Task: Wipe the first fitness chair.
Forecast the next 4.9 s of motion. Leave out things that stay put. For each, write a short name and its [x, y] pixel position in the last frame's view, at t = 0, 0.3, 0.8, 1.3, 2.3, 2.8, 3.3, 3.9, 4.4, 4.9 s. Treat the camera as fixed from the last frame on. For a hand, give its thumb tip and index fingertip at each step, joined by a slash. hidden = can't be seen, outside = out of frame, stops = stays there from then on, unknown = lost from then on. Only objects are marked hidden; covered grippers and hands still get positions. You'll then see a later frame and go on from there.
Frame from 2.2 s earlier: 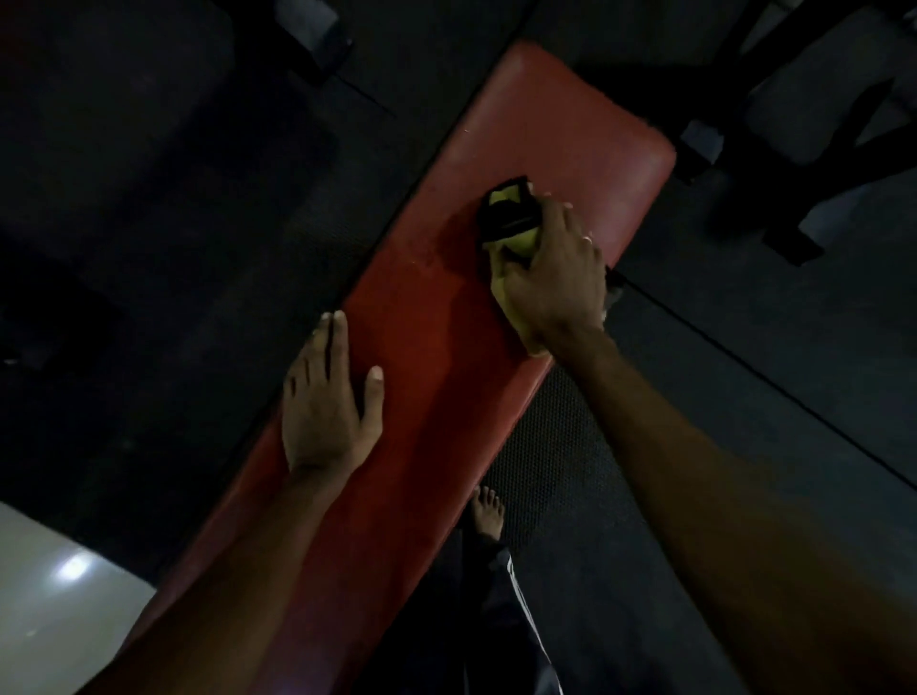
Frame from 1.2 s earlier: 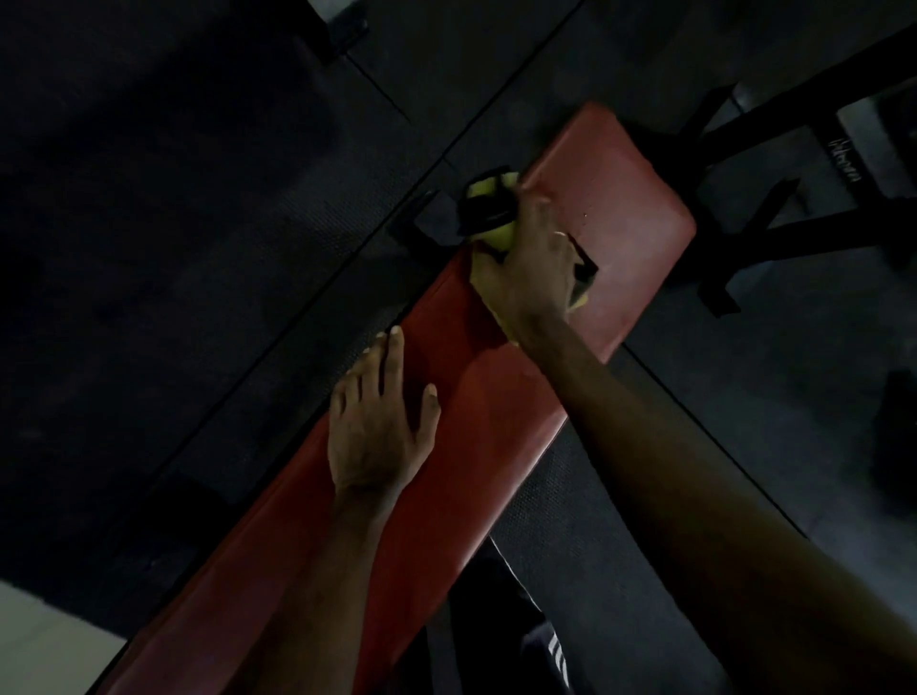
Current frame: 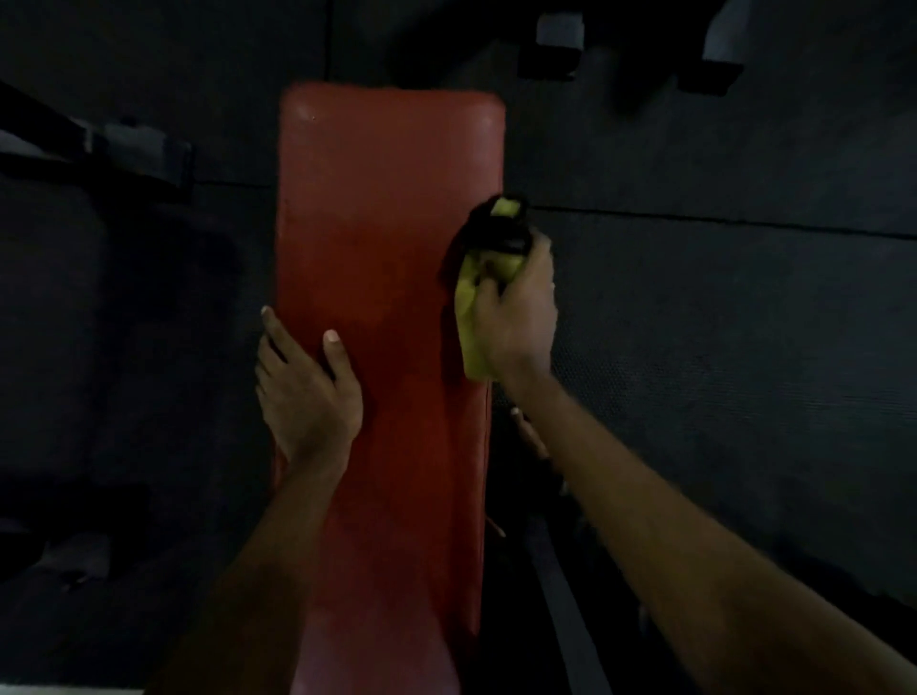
yellow and black cleaning cloth: [490, 275] [465, 255] [452, 198] [328, 213] [277, 155] [368, 140] [456, 161] [480, 208] [470, 114] [403, 112]
left hand: [327, 333]/[264, 316] [327, 336]/[263, 318] [324, 332]/[261, 316] [327, 341]/[267, 314] [328, 342]/[272, 317] [327, 338]/[273, 310] [321, 195]/[257, 185] [322, 191]/[261, 181] [317, 187]/[254, 175] [316, 194]/[264, 192]
right hand: [477, 288]/[512, 237] [456, 268]/[484, 206] [434, 216]/[462, 149] [319, 242]/[314, 169] [257, 171]/[245, 108] [364, 162]/[355, 90] [443, 160]/[470, 102] [468, 209]/[502, 157] [461, 110]/[474, 76] [392, 105]/[397, 68]

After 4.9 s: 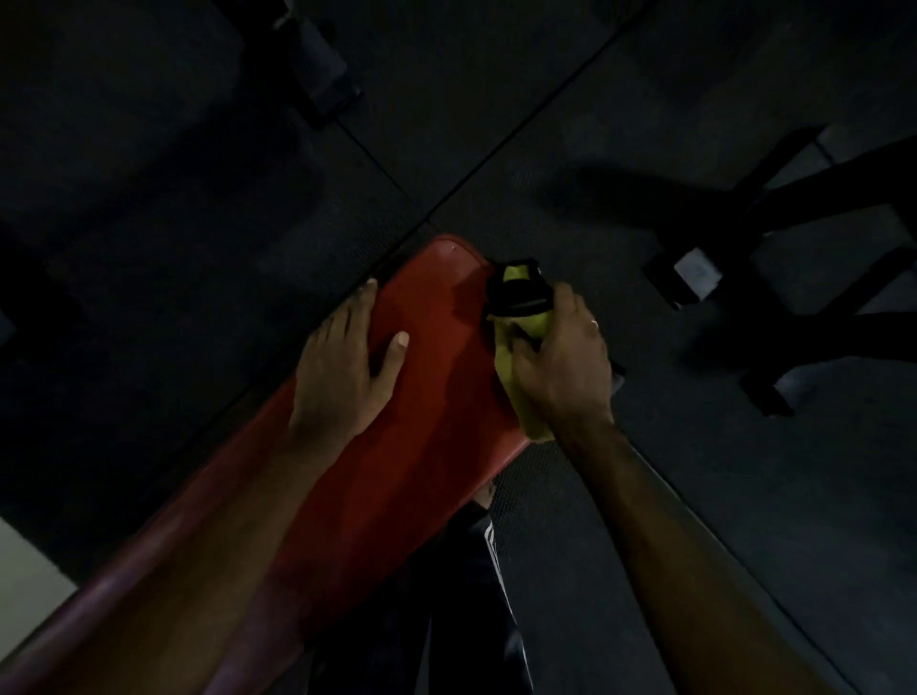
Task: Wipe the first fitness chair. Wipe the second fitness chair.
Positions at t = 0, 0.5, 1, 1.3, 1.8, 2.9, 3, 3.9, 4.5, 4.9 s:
yellow and black cleaning cloth: [521, 334] [402, 264] [540, 333] [569, 355] [542, 427] [735, 403] hidden hidden hidden hidden
left hand: [405, 331]/[370, 282] [361, 360]/[327, 328] [363, 364]/[332, 332] [422, 326]/[389, 269] [429, 320]/[390, 265] outside unknown
right hand: [517, 331]/[548, 294] [368, 280]/[369, 232] [540, 339]/[548, 303] [574, 355]/[592, 341] [551, 414]/[582, 409] [736, 408]/[768, 83] unknown

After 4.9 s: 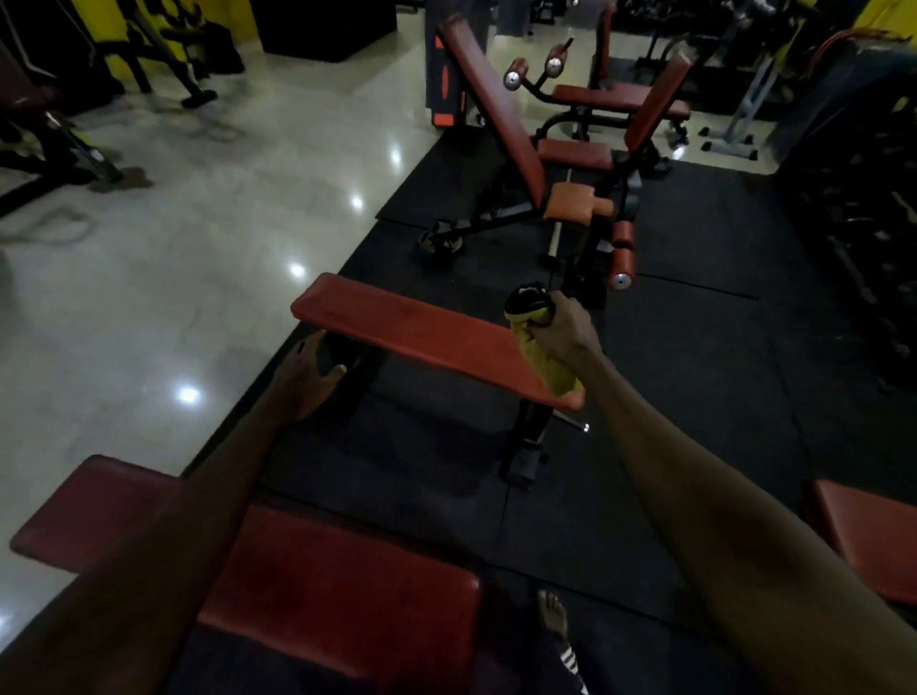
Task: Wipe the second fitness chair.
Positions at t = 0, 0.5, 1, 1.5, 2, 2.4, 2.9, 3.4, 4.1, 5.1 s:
yellow and black cleaning cloth: [539, 337] [570, 304] [591, 323] [586, 321] [569, 344] [549, 370] [557, 387] [567, 403] [575, 369] hidden
left hand: [345, 373]/[323, 335] [434, 357]/[407, 335] [494, 377]/[467, 367] [548, 385]/[522, 390] [572, 394]/[553, 409] [576, 388]/[563, 416] [586, 403]/[568, 416] [611, 440]/[602, 442] [563, 392]/[545, 409] unknown
right hand: [529, 326]/[541, 307] [566, 297]/[568, 280] [585, 320]/[582, 305] [581, 322]/[568, 310] [567, 348]/[547, 340] [560, 375]/[537, 369] [561, 389]/[541, 389] [578, 409]/[560, 413] [576, 377]/[561, 364] unknown

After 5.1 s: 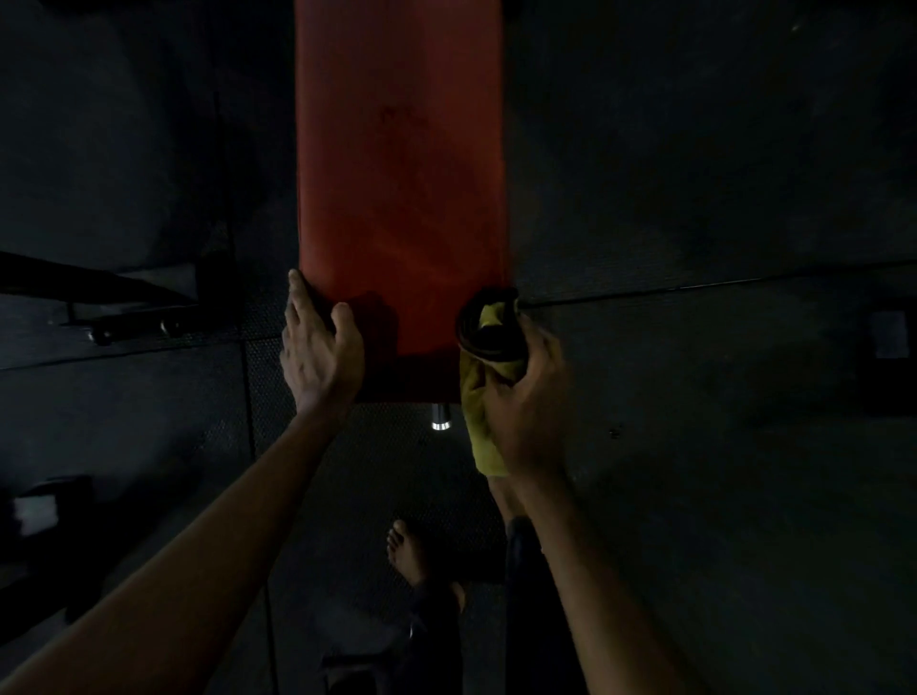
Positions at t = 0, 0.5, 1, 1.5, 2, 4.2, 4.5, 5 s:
yellow and black cleaning cloth: hidden hidden [453, 236] [358, 240] [304, 264] [454, 173] [433, 96] [345, 125]

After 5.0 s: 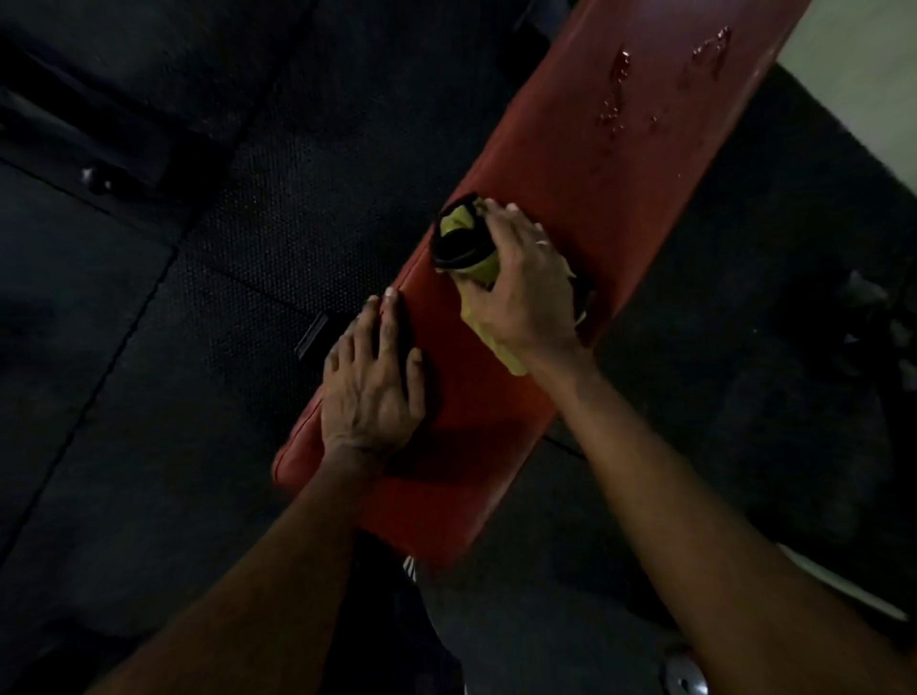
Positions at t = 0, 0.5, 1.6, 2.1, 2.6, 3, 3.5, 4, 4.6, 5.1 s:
yellow and black cleaning cloth: [484, 269] [466, 208] [558, 353] [628, 288] [616, 277] [590, 220] [529, 175] [512, 138] [620, 155] [654, 202]
left hand: [413, 350]/[382, 297] [414, 352]/[383, 300] [420, 347]/[389, 290] [481, 271]/[434, 217] [475, 271]/[435, 217] [468, 267]/[420, 218] [470, 270]/[423, 223] [469, 269]/[424, 224] [473, 269]/[426, 219] [482, 257]/[438, 203]
right hand: [458, 270]/[495, 209] [428, 210]/[449, 164] [545, 344]/[605, 320] [631, 281]/[660, 277] [595, 267]/[662, 239] [558, 197]/[601, 175] [490, 190]/[510, 134] [479, 149]/[489, 98] [612, 159]/[641, 102] [650, 200]/[693, 171]

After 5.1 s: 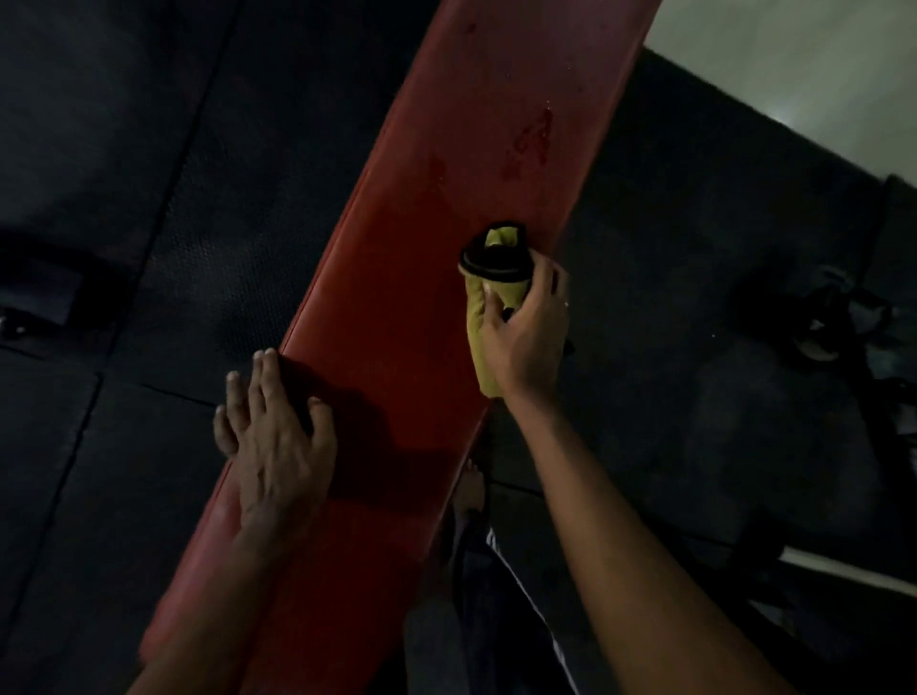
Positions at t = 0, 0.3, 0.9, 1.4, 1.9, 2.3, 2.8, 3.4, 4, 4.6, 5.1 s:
yellow and black cleaning cloth: [496, 295] [471, 412] [481, 296] [459, 204] [398, 146] [384, 122] [470, 129] [543, 211] [573, 160] [521, 123] [449, 39]
left hand: [317, 395]/[266, 347] [340, 324]/[294, 278] [359, 325]/[301, 276] [355, 325]/[298, 276] [357, 327]/[300, 280] [351, 328]/[298, 282] [354, 329]/[302, 284] [394, 203]/[350, 165] [392, 190]/[345, 154] [412, 204]/[373, 161] [410, 214]/[369, 166]
right hand: [489, 295]/[528, 257] [458, 403]/[506, 369] [473, 309]/[481, 246] [434, 202]/[458, 145] [364, 159]/[375, 105] [357, 127]/[369, 80] [451, 140]/[469, 90] [526, 230]/[565, 183] [556, 168]/[595, 128] [515, 115]/[531, 51] [425, 38]/outside

